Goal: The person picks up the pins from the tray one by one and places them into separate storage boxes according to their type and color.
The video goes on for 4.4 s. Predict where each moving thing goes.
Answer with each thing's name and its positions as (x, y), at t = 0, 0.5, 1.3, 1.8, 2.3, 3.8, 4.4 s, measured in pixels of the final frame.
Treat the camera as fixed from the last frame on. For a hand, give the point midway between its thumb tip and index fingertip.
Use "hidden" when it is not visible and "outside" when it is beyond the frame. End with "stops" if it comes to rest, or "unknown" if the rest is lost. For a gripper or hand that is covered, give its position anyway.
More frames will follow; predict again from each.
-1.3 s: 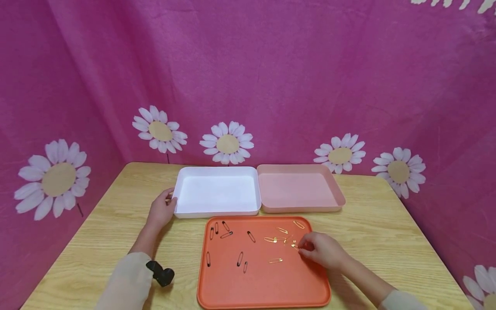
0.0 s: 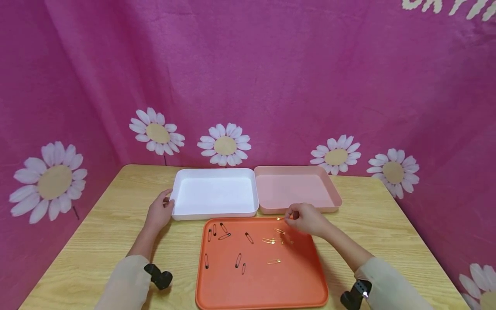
gold safety pin: (282, 218) (257, 205) (241, 196) stops
right hand: (288, 218) (266, 205) (249, 196) (246, 193) (262, 197) (294, 219) (302, 227)

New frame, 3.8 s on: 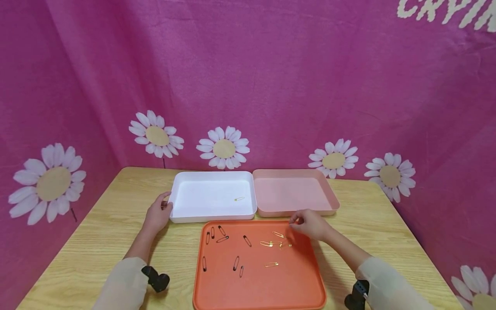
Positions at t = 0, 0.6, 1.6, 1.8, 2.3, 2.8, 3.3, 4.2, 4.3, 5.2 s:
gold safety pin: (294, 228) (294, 228) (291, 227) (290, 228) (289, 225) (289, 223) (287, 218) (274, 209) (273, 209) (263, 200)
right hand: (292, 222) (300, 229) (298, 228) (296, 227) (296, 225) (295, 225) (293, 221) (281, 211) (280, 210) (270, 202)

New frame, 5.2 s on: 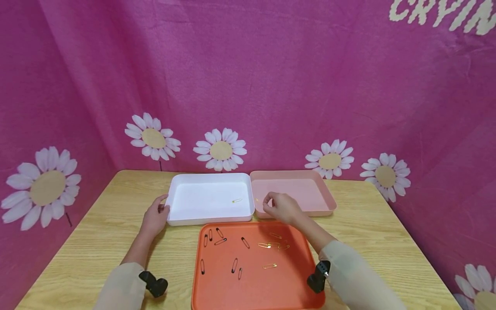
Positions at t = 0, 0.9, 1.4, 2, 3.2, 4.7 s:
gold safety pin: (260, 201) (247, 195) (244, 194) (240, 201) (238, 205) (238, 205)
right hand: (268, 203) (256, 198) (252, 196) (248, 195) (261, 204) (285, 234)

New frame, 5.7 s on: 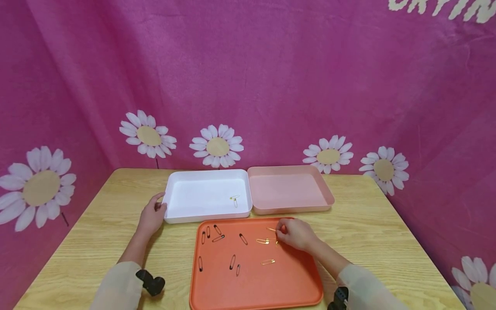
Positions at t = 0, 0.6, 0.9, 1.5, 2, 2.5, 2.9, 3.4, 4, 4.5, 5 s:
gold safety pin: (272, 229) (272, 225) (273, 222) (268, 215) (260, 210) (254, 205) (245, 200) (239, 198) (239, 200) (242, 204) (242, 204)
right hand: (279, 229) (279, 226) (280, 223) (275, 216) (267, 211) (262, 203) (254, 202) (248, 199) (247, 197) (250, 197) (255, 200)

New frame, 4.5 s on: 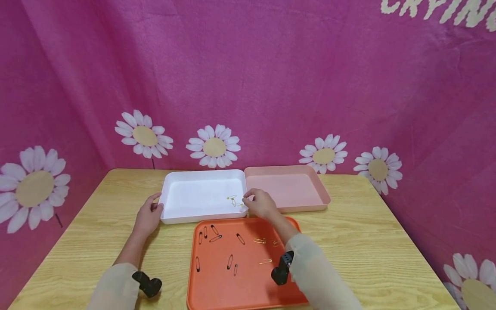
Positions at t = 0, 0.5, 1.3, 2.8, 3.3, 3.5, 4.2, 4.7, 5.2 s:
gold safety pin: (279, 242) (279, 242) (279, 242) (279, 241) (279, 240) (277, 236) (270, 226) (258, 216) (247, 210)
right hand: (247, 197) (252, 200) (269, 220) (287, 239) (287, 238) (284, 235) (275, 221) (265, 213) (255, 206)

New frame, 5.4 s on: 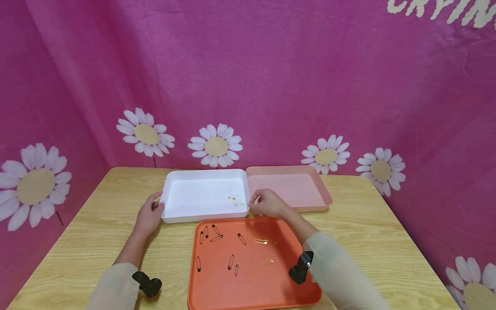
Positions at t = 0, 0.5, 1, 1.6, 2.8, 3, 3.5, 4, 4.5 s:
gold safety pin: (246, 208) (238, 205) (231, 203) (227, 204) stops
right hand: (253, 204) (247, 201) (239, 198) (240, 195) (259, 216) (265, 220) (280, 230) (287, 232) (285, 234)

